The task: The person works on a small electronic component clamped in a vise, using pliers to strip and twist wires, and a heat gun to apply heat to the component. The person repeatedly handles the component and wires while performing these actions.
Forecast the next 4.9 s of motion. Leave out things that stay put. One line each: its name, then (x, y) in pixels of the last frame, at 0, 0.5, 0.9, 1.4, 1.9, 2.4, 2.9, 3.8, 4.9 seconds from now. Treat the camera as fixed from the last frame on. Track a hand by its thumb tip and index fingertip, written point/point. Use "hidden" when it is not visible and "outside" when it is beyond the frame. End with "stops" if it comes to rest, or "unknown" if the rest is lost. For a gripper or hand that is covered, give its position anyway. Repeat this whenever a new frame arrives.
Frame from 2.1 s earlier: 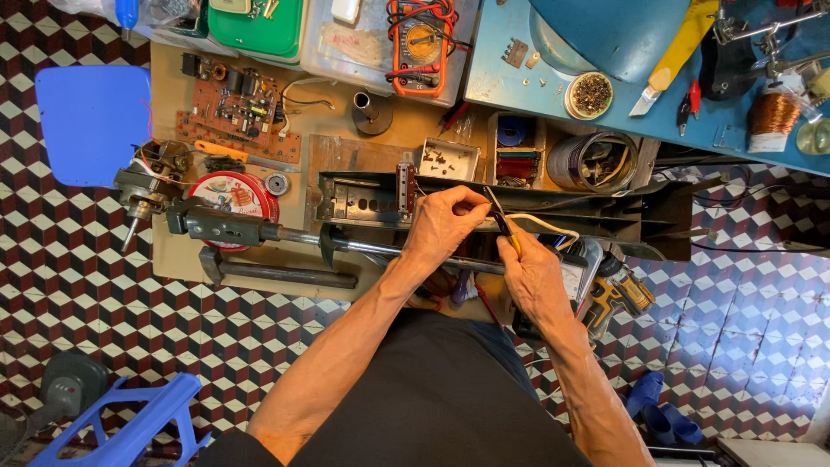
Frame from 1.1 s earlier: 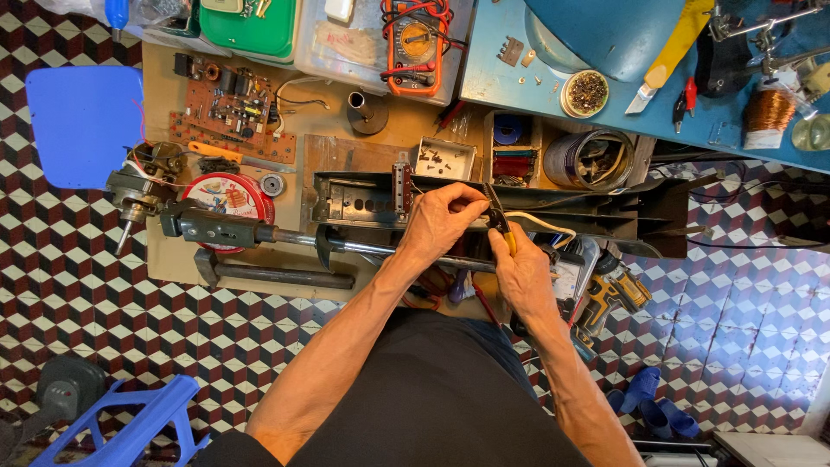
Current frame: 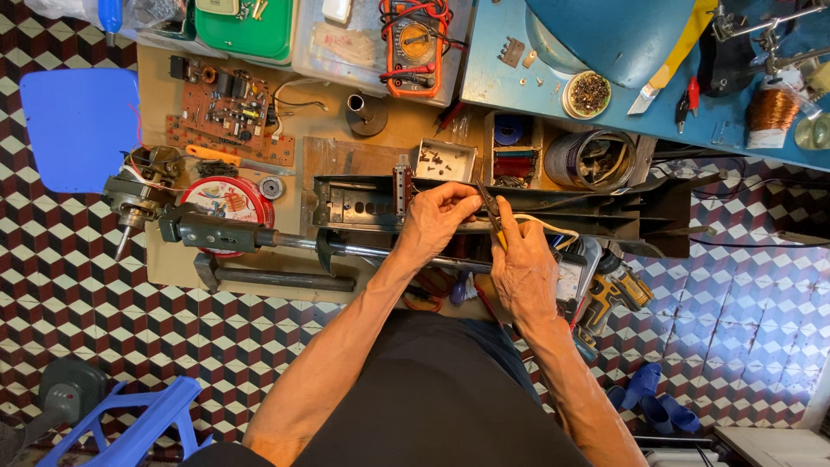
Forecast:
yellow-handled pliers: (495, 221) (512, 226) (497, 223) (496, 225) (500, 227) (502, 228) (498, 224) (443, 285) (442, 298)
left hand: (476, 202)/(479, 197) (467, 197)/(471, 190) (464, 200)/(467, 195) (465, 201)/(469, 196) (468, 202)/(471, 196) (471, 202)/(470, 197) (467, 198)/(469, 197) (459, 198)/(467, 193) (466, 200)/(467, 199)
right hand: (497, 244)/(502, 197) (508, 239)/(519, 208) (495, 246)/(517, 212) (494, 246)/(513, 215) (495, 248)/(517, 222) (509, 246)/(514, 230) (505, 237)/(512, 228) (452, 298)/(461, 285) (463, 315)/(467, 310)

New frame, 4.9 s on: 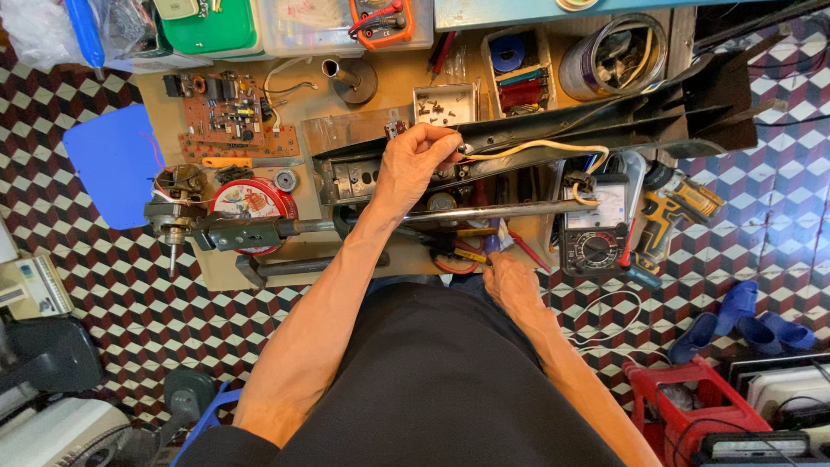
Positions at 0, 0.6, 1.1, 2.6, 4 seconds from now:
yellow utility knife: outside outside outside outside (545, 196)
thin switch wire: (460, 135) (491, 148) (525, 160) (498, 118) (487, 124)
left hand: (452, 135)/(456, 135) (482, 156)/(484, 148) (508, 163)/(511, 154) (493, 121)/(489, 117) (479, 132)/(478, 125)
right hand: (488, 264)/(492, 258) (583, 256)/(575, 259) (549, 167)/(550, 148) outside (534, 124)/(516, 121)

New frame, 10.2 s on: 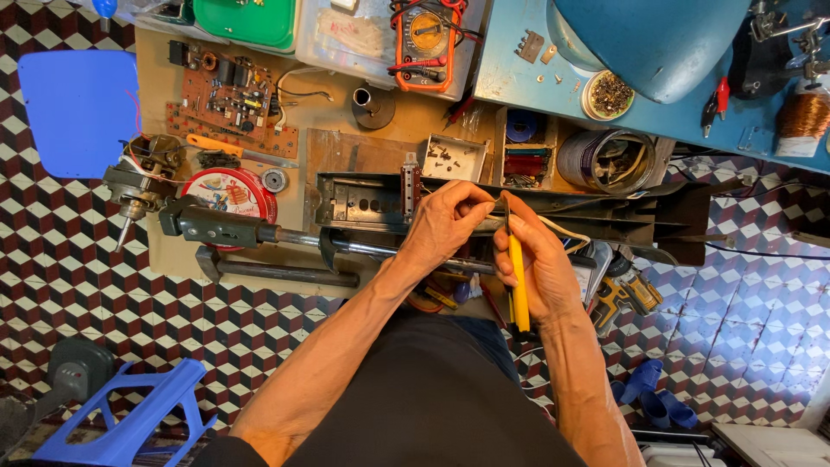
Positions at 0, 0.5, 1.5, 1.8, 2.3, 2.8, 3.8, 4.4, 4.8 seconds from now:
yellow utility knife: (516, 275) (520, 273) (518, 275) (521, 272) (632, 221) (705, 73) (730, 36) stops
thin switch wire: (497, 201) (498, 199) (496, 200) (495, 200) (491, 200) (491, 196) (504, 201) (502, 187) (506, 185)
left hand: (490, 206)/(489, 203) (489, 207)/(490, 202) (488, 205)/(490, 204) (488, 204)/(491, 206) (480, 203)/(485, 205) (484, 200)/(483, 200) (496, 202)/(497, 201) (494, 192)/(489, 186) (492, 190)/(494, 184)
right hand: (519, 220)/(504, 196) (521, 219)/(505, 193) (514, 220)/(495, 196) (521, 216)/(499, 195) (673, 152)/(644, 142) (693, 99)/(785, 56) (511, 205)/(513, 200) (510, 188)/(509, 184) (514, 196)/(519, 174)

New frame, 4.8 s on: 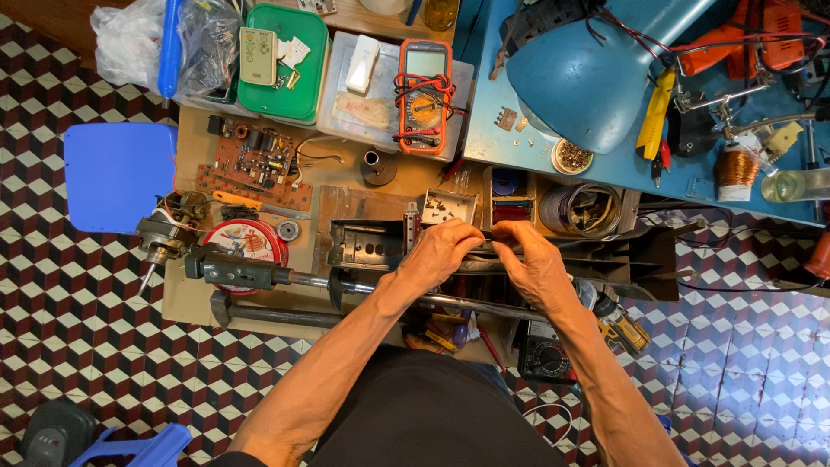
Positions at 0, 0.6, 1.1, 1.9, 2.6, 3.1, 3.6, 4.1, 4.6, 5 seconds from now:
orange soldering gun: (821, 256) (821, 256) (821, 256) outside (635, 231) (614, 234) (637, 226) (645, 222) (637, 228) (636, 229)
thin switch wire: (488, 237) (493, 247) (477, 228) (474, 228) (465, 238) stops
left hand: (476, 241)/(478, 237) (485, 248)/(483, 240) (471, 235)/(471, 227) (471, 235)/(467, 226) (460, 243)/(458, 238) (460, 247)/(460, 243) stops
right hand: (494, 246)/(497, 227) (499, 246)/(497, 248) outside outside (589, 230)/(595, 228) (573, 238)/(619, 227) (591, 227)/(590, 230) (597, 224)/(594, 226) (589, 229)/(587, 231) (590, 231)/(587, 234)

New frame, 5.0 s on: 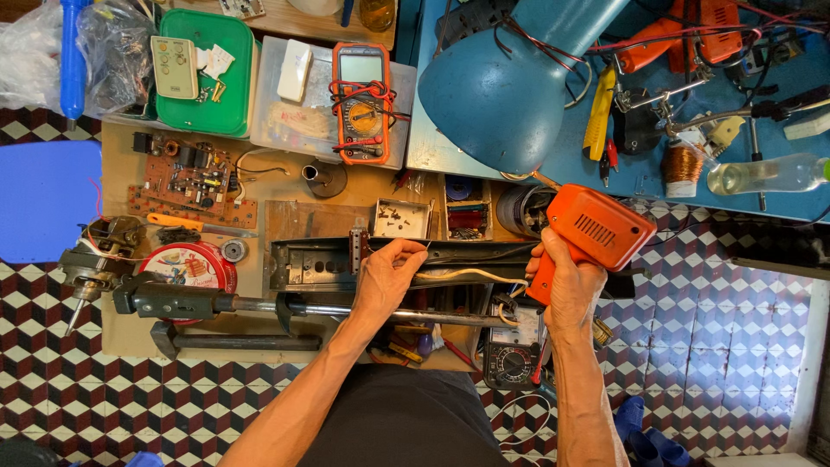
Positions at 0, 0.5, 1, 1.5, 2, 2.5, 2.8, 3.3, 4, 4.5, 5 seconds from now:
orange soldering gun: (594, 230) (592, 232) (593, 234) (590, 234) (589, 234) (570, 253) (524, 280) (519, 290) (538, 292) (581, 220) (583, 220)
thin switch wire: (428, 246) (427, 246) (426, 246) (426, 246) (426, 244) (426, 239) (425, 238) (430, 241) (382, 251) stops
left hand: (422, 254)/(421, 251) (422, 255)/(422, 252) (422, 253)/(422, 250) (421, 254)/(422, 249) (421, 251)/(421, 247) (420, 247)/(421, 243) (422, 243)/(422, 241) (426, 248)/(424, 245) (418, 264)/(417, 260) (414, 281)/(412, 272) (414, 277)/(413, 269)
right hand: (549, 234)/(547, 236) (546, 235)/(544, 237) (548, 237)/(548, 230) (546, 235)/(546, 231) (546, 239)/(546, 230) (524, 261)/(525, 251) (482, 298)/(485, 290) (479, 310)/(494, 289) (495, 303)/(508, 287) (533, 223)/(537, 220) (531, 224)/(537, 221)

